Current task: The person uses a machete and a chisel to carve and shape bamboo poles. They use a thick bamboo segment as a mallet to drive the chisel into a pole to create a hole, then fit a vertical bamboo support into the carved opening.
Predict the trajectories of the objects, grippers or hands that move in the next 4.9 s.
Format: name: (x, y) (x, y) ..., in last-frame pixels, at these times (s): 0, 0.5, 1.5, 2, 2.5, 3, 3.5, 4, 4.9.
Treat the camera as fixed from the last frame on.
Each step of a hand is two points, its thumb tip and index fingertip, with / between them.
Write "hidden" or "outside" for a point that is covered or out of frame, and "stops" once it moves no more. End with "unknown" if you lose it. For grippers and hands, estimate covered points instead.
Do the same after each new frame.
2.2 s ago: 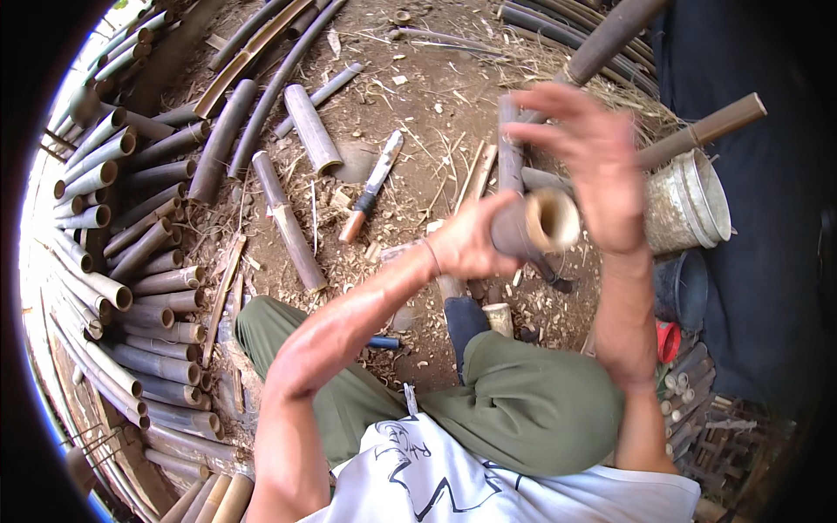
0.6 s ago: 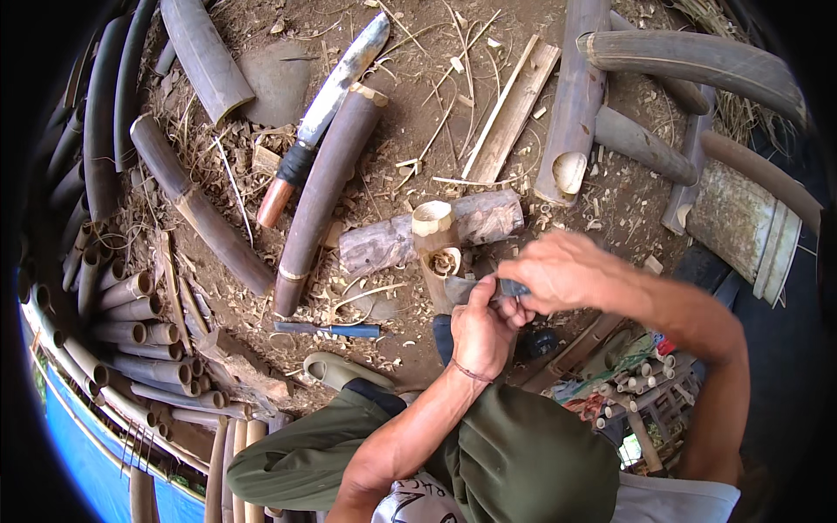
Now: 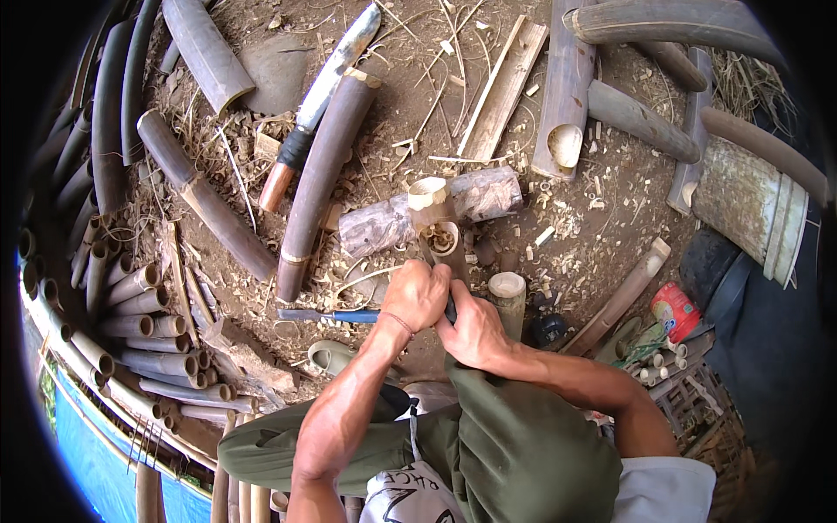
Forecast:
curved carving knife with dark handle: (442, 285) (513, 228) (406, 294) (469, 305) (409, 297) (454, 308) (431, 291) (369, 190) (581, 240)
blue-handled chisel: (336, 315) (336, 315) (336, 315) (336, 315) (336, 315) (336, 315) (336, 315) (336, 315) (358, 308)
left hand: (446, 265)/(434, 291) (465, 233)/(493, 251) (346, 317)/(350, 301) (473, 342)/(460, 330) (348, 318)/(348, 303) (443, 347)/(435, 327) (430, 335)/(420, 307) (402, 212)/(395, 208) (355, 315)/(348, 294)
right hand: (440, 314)/(448, 290) (502, 250)/(499, 236) (426, 281)/(400, 282) (455, 280)/(451, 285) (425, 286)/(401, 283) (443, 282)/(438, 286) (422, 285)/(419, 288) (458, 228)/(432, 227) (528, 304)/(549, 287)

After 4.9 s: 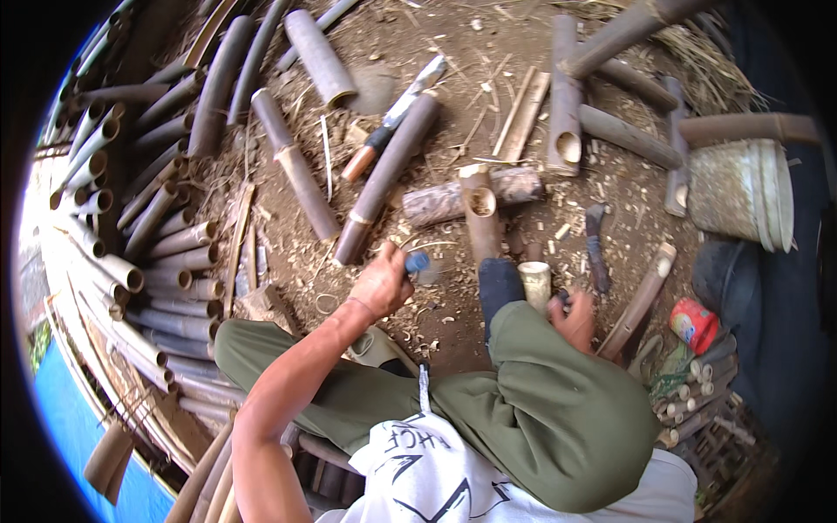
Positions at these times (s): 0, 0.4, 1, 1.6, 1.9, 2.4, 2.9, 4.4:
blue-handled chisel: (411, 265) (427, 200) (442, 202) (447, 217) (450, 225) (456, 240) hidden (586, 185)
thick pale bamboo mallet: (536, 286) (555, 286) (460, 156) (424, 196) (471, 184) (602, 192) (514, 221) (676, 235)
left hand: (405, 278)/(403, 256) (414, 186)/(415, 182) (438, 183)/(438, 177) (495, 193)/(484, 174) (502, 191)/(503, 171) (459, 230)/(454, 224) (479, 216)/(467, 191) (546, 185)/(556, 153)
right hand: (555, 303)/(574, 288) (541, 349)/(568, 326) (567, 249)/(576, 135) (550, 243)/(521, 167) (549, 252)/(550, 171) (584, 258)/(628, 147) (554, 231)/(502, 198) (645, 281)/(669, 229)

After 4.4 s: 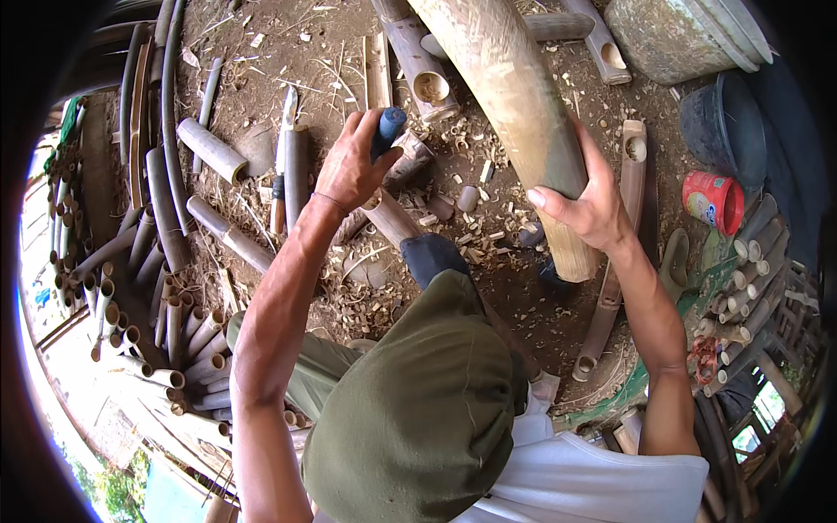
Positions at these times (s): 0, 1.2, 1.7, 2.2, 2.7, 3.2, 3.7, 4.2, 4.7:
dark bamboo tube with trimmed end: (297, 180) (297, 180) (297, 180) (297, 180) (296, 151) (233, 195) (192, 188) (318, 235) (344, 216)
blue-handled chisel: (385, 139) hidden (362, 159) (351, 207) (305, 170) stops
thick pale bamboo mallet: (523, 111) (331, 181) (468, 86) (354, 144) (518, 218) (516, 206) (513, 186) (770, 342) (554, 191)
left hand: (396, 151)/(385, 114) (351, 214)/(333, 182) (382, 163)/(363, 147) (373, 210)/(368, 188) (316, 161)/(296, 160) (228, 180)/(241, 148) (269, 205)/(241, 132) (388, 236)/(329, 169) (386, 237)/(361, 167)
right hand: (536, 194)/(554, 105) (394, 215)/(332, 136) (459, 156)/(484, 39) (426, 198)/(391, 101) (520, 280)/(543, 231) unknown

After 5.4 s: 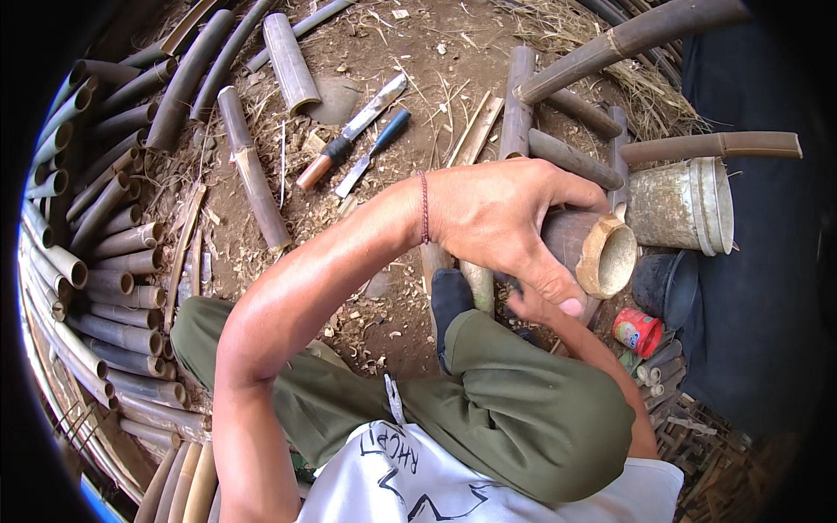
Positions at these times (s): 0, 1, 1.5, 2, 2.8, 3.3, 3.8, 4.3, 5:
dark bamboo tube with trimmed end: (570, 243) (492, 243) (526, 302) (291, 198) stops
long bamboo pole with carved hole: (435, 259) (435, 259) (435, 259) (456, 280) (428, 232) stops
blue-handled chisel: (373, 152) (373, 152) (373, 152) (373, 152) (373, 152) (373, 152) (351, 129) (381, 179) (450, 202)
thick pale bamboo mallet: (480, 288) (480, 288) (480, 288) (480, 288) (480, 288) (475, 297) (490, 304) (484, 333) (598, 290)
left hand: (570, 314)/(594, 233) (565, 278)/(580, 232) (639, 367)/(675, 279) (275, 118)/(233, 125) (410, 283)/(399, 273) (367, 149)/(354, 145) (349, 122)/(336, 113) (387, 148)/(385, 138) (474, 197)/(467, 209)
right hand: (503, 281)/(521, 253) (460, 247)/(474, 221) (472, 356)/(485, 336) (460, 429)/(476, 413) (450, 388)/(467, 366) (475, 356)/(507, 327) (485, 361)/(511, 322) (489, 376)/(484, 350) (573, 351)/(568, 305)

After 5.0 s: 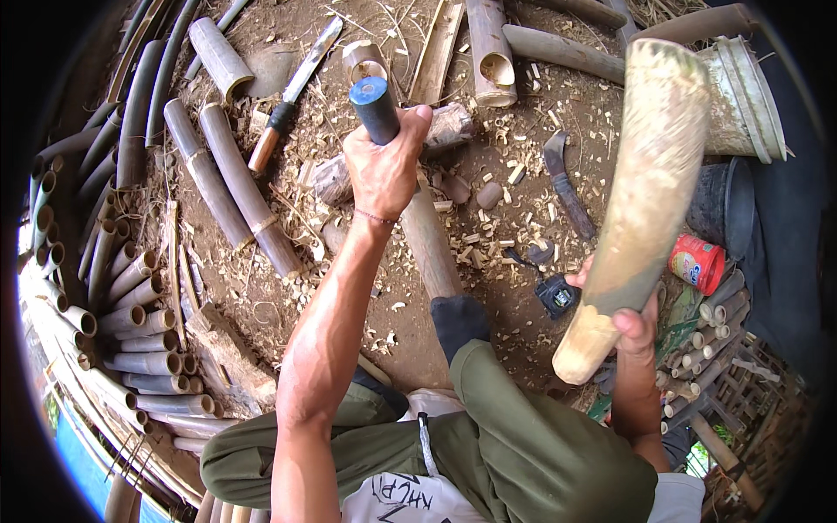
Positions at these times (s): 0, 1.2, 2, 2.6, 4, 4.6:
blue-handled chisel: (382, 128) (355, 149) (435, 139) (411, 123) (478, 255) (489, 244)
thick pale bamboo mallet: (641, 216) (636, 134) (682, 169) (573, 112) (602, 296) (662, 406)
left hand: (422, 113)/(421, 133) (384, 111)/(389, 144) (468, 128)/(452, 149) (430, 110)/(424, 131) (503, 259)/(492, 255) (500, 249)/(498, 239)
right hand: (615, 313)/(602, 242) (657, 265)/(653, 95) (663, 249)/(694, 129) (583, 226)/(623, 92) (568, 381)/(597, 321) (545, 414)/(603, 364)

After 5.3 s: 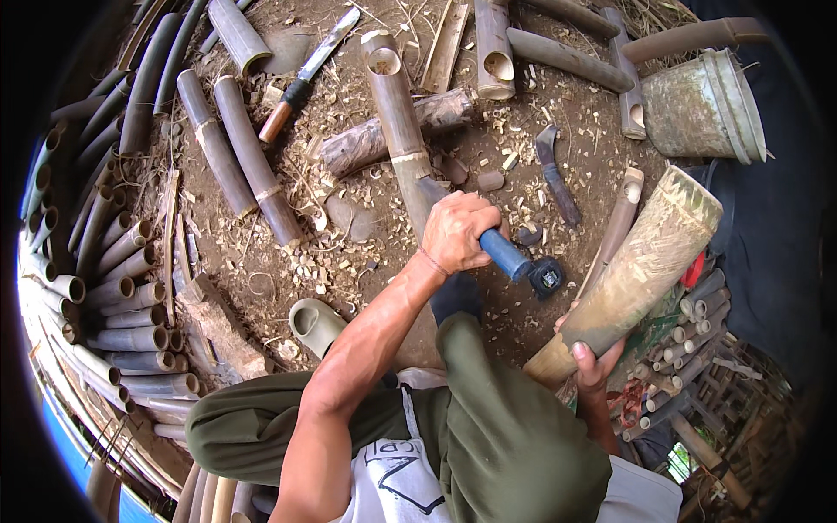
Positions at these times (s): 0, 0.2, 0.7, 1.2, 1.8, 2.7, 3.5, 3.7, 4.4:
blue-handled chisel: (479, 231) (478, 229) (468, 204) (329, 90) (385, 132) (412, 152) (406, 124) (401, 127) (364, 97)
thick pale bamboo mallet: (630, 277) (642, 277) (681, 372) (643, 237) (633, 199) (498, 93) (666, 194) (674, 198) (644, 184)
left hand: (500, 237)/(490, 236) (498, 237)/(492, 227) (490, 213)/(489, 200) (348, 64)/(350, 89) (416, 113)/(409, 141) (450, 145)/(443, 136) (441, 106)/(429, 133) (435, 112)/(426, 141) (391, 67)/(386, 102)
right hand: (580, 345)/(604, 298) (592, 357)/(617, 298) (553, 396)/(581, 327) (605, 309)/(599, 260) (607, 290)/(599, 232) (525, 206)/(554, 77) (649, 246)/(680, 164) (661, 248)/(689, 164) (626, 266)/(651, 182)

